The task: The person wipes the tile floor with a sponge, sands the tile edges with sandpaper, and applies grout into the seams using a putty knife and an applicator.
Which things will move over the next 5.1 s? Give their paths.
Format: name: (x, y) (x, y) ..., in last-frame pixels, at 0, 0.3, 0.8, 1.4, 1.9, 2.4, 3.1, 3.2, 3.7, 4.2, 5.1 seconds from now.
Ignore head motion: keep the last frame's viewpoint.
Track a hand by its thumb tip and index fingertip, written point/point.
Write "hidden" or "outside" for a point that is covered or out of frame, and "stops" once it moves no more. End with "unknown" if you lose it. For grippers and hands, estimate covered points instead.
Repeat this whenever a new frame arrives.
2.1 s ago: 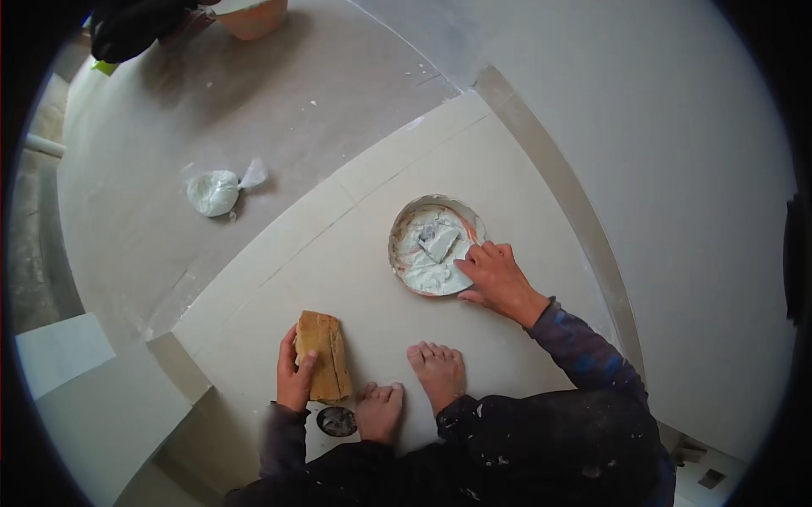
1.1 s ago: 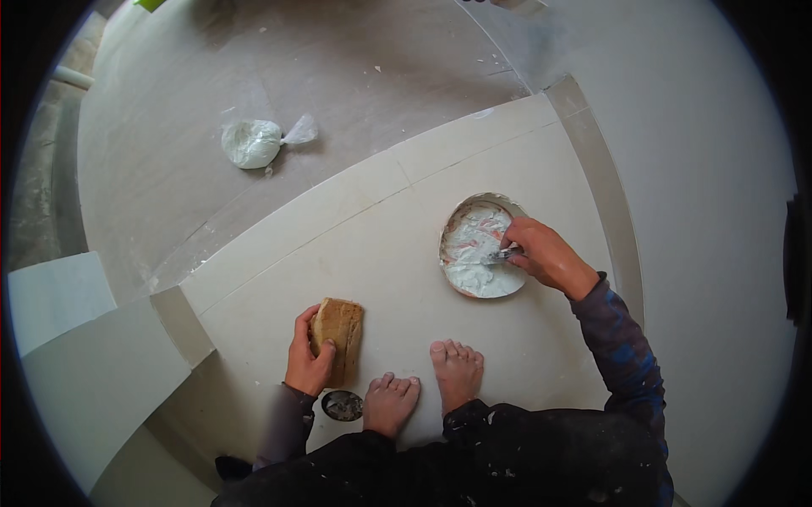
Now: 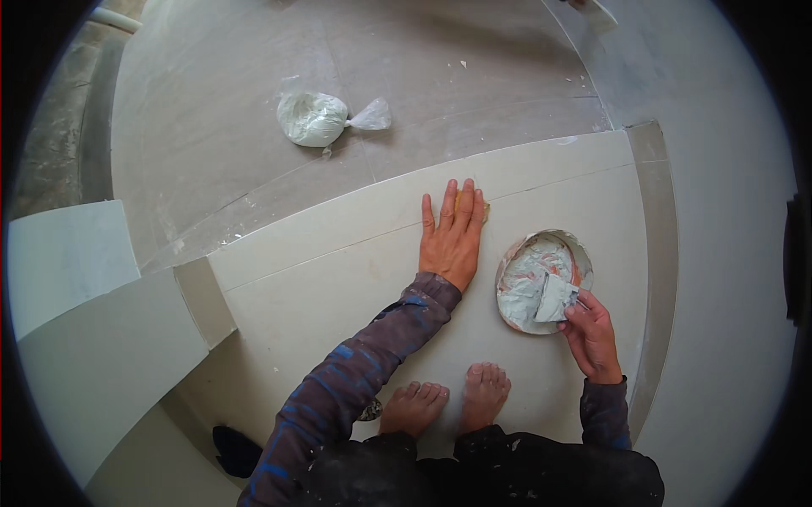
yellow-orange sponge: (472, 210) (391, 213) (251, 267) (247, 242) (224, 282) (294, 376) (311, 379) (311, 379) (418, 215) (494, 160) (493, 197)
small grout-covered applicator: (557, 299) (557, 294) (558, 297) (560, 288) (557, 294) (579, 292) (570, 290) (572, 289) (570, 286) (576, 286) (580, 285)
left hand: (466, 228)/(476, 192) (382, 225)/(382, 183) (250, 272)/(231, 242) (257, 248)/(256, 225) (232, 282)/(221, 264) (295, 380)/(286, 364) (414, 297)/(411, 271) (328, 330)/(316, 306) (407, 232)/(392, 211) (493, 172)/(494, 165) (480, 217)/(492, 211)
right hand: (568, 308)/(565, 287) (571, 305)/(566, 282) (571, 309)/(566, 286) (573, 302)/(569, 276) (571, 305)/(568, 283) (591, 306)/(587, 287) (580, 300)/(580, 282) (584, 300)/(586, 282) (582, 295)/(587, 282) (587, 293)/(593, 284) (580, 291)/(586, 276)

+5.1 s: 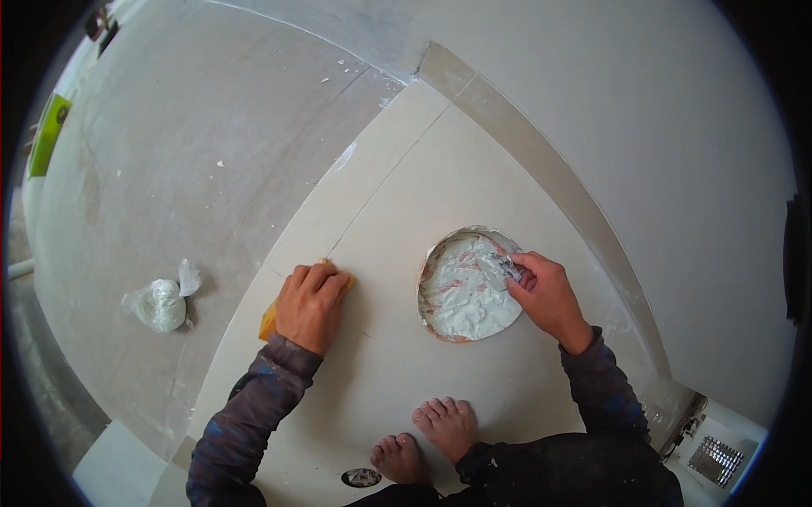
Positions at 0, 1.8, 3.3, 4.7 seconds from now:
yellow-orange sponge: (304, 302) hidden (372, 439) (372, 439)
small grout-covered applicator: (510, 269) hidden (544, 271) (544, 271)
putty knife with red-brown handle: hidden (537, 481) (468, 407) (416, 122)
left hand: (342, 288)/(346, 277) (225, 364)/(218, 348) (462, 412)/(472, 392) (433, 163)/(455, 122)
right hand: (509, 283)/(510, 258) (545, 482)/(547, 483) (503, 405)/(492, 432) (544, 239)/(532, 218)

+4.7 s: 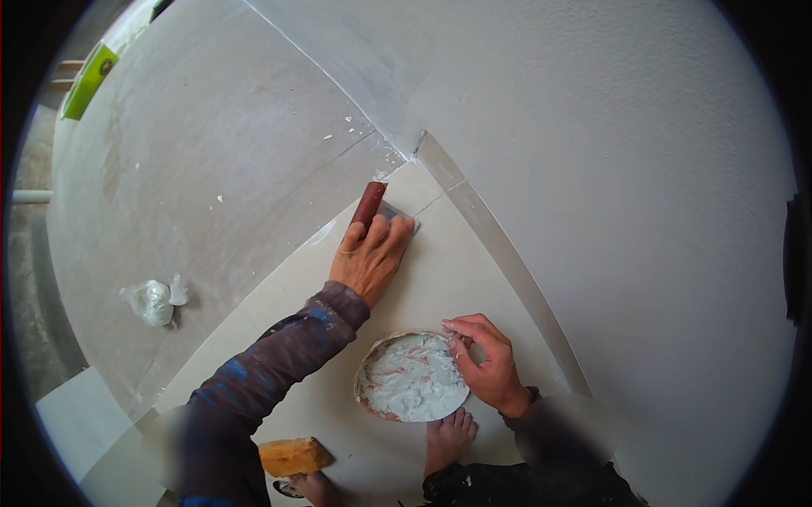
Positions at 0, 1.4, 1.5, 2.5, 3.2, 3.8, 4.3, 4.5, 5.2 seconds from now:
yellow-orange sponge: (294, 456) (294, 456) (294, 456) (294, 456) (294, 456) (294, 456) (283, 451) (276, 461) (268, 431)
putty knife with red-brown handle: (377, 213) (312, 246) (309, 252) (406, 194) (198, 408) outside outside hidden hidden
left hand: (384, 253)/(410, 220) (333, 283)/(352, 253) (323, 292)/(341, 262) (409, 229)/(411, 209) (210, 433)/(208, 410) (326, 455)/(316, 452) (323, 449)/(316, 444) (280, 483)/(238, 476) (278, 445)/(254, 433)
right hand: (458, 343)/(448, 325) (465, 345)/(461, 331) (468, 348)/(465, 337) (472, 337)/(465, 319) (463, 325)/(460, 316) (387, 379)/(378, 372) (311, 454)/(288, 439) (289, 464)/(280, 442) (459, 364)/(460, 345)

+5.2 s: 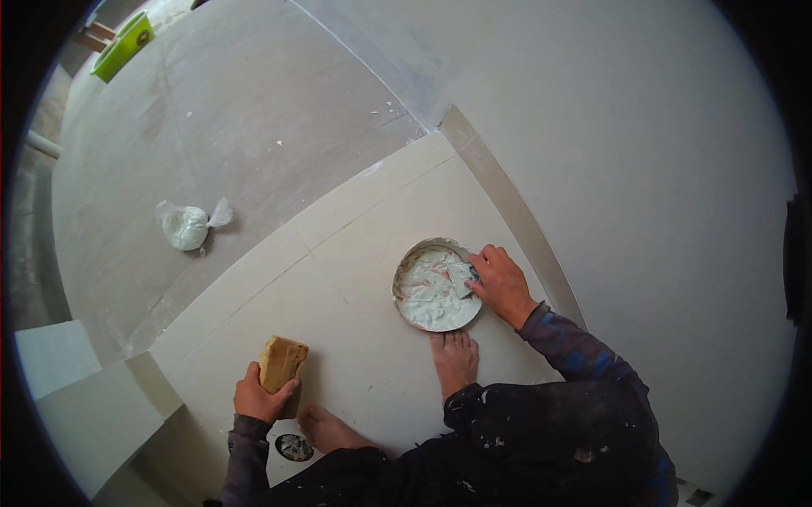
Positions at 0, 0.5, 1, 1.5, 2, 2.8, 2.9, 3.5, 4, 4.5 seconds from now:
yellow-orange sponge: (283, 368) (267, 374) stops
small grout-covered applicator: (466, 280) (461, 290) (445, 166) (429, 156) (452, 145) (452, 161) (449, 164) (446, 171) (425, 187) (429, 170)
left hand: (292, 384)/(266, 374) (273, 388)/(238, 363) (258, 389)/(232, 369) (256, 392)/(235, 373) stops
right hand: (471, 284)/(472, 264) (475, 299)/(468, 279) (457, 178)/(456, 163) (438, 166)/(431, 158) (457, 152)/(452, 137) (455, 169)/(451, 154) (452, 172)/(449, 157) (450, 178)/(447, 164) (437, 195)/(422, 182) (438, 186)/(429, 166)

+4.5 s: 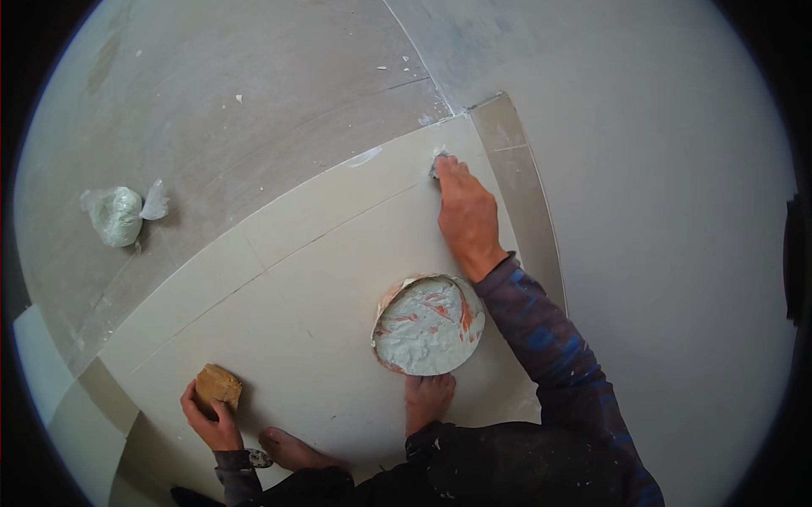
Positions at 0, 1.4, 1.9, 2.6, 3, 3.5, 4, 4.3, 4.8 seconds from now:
small grout-covered applicator: (439, 166) (443, 165) (482, 160) (473, 204) (484, 145) (473, 163) (473, 167) (476, 132) (357, 223)
right hand: (447, 192)/(442, 163) (452, 196)/(444, 172) (485, 182)/(483, 162) (480, 209)/(481, 190) (482, 162)/(485, 144) (480, 179)/(478, 159) (474, 179)/(477, 156) (477, 140)/(479, 122) (380, 223)/(376, 199)

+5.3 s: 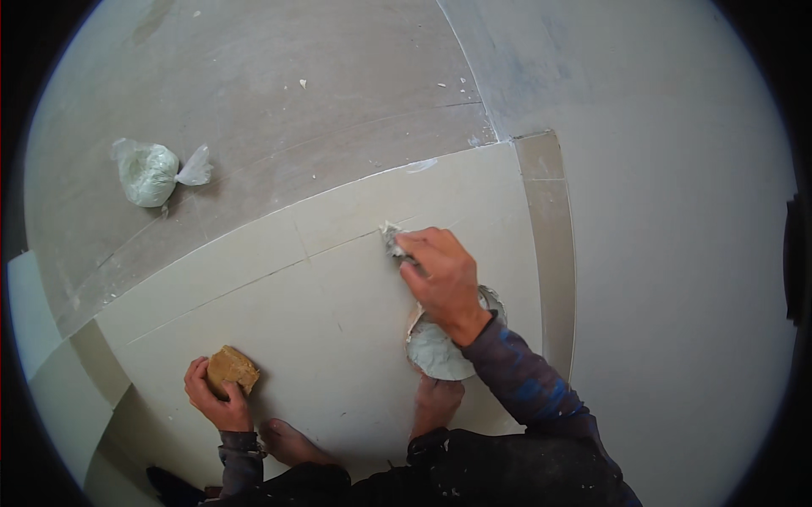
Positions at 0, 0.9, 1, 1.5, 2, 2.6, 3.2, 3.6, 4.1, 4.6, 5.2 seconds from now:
small grout-covered applicator: (396, 242) (453, 219) (409, 238) (442, 204) (369, 220) (472, 210) (310, 268) (302, 308) (242, 294) (261, 315) (320, 270)
right hand: (415, 256)/(408, 233) (462, 236)/(461, 214) (416, 261)/(413, 237) (444, 224)/(447, 201) (366, 254)/(360, 228) (460, 226)/(463, 200) (321, 289)/(309, 264) (323, 316)/(311, 294) (258, 306)/(252, 288) (282, 319)/(267, 304) (344, 279)/(318, 270)

